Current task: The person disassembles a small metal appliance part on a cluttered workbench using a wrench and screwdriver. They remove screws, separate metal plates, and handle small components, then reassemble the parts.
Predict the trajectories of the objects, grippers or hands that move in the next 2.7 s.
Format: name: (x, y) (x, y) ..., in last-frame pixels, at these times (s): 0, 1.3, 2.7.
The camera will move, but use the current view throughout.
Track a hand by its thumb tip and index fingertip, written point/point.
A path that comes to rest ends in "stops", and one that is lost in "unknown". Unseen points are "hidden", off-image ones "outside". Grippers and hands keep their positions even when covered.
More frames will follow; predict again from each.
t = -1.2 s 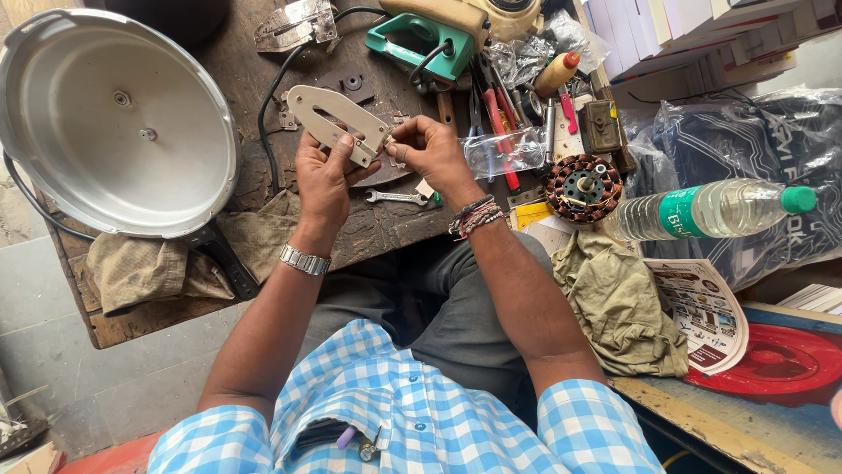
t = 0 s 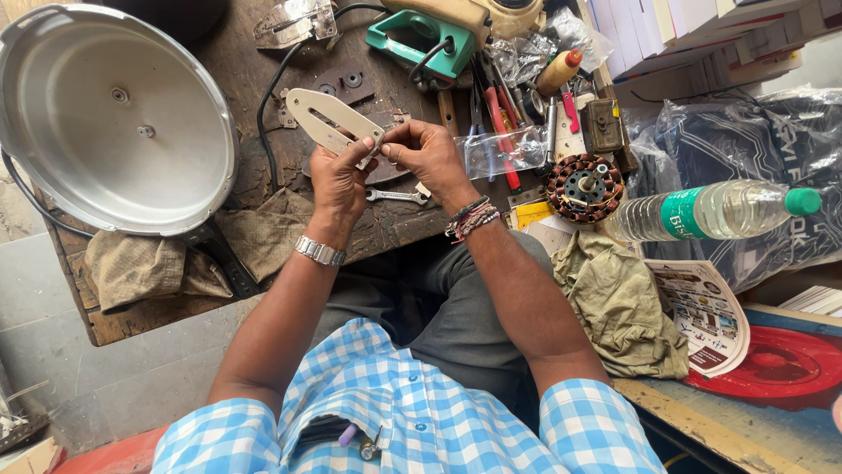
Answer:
left hand: (367, 140)/(351, 125) (374, 134)/(360, 127) (371, 137)/(369, 134)
right hand: (385, 147)/(384, 141) (393, 136)/(410, 115) (394, 138)/(393, 127)

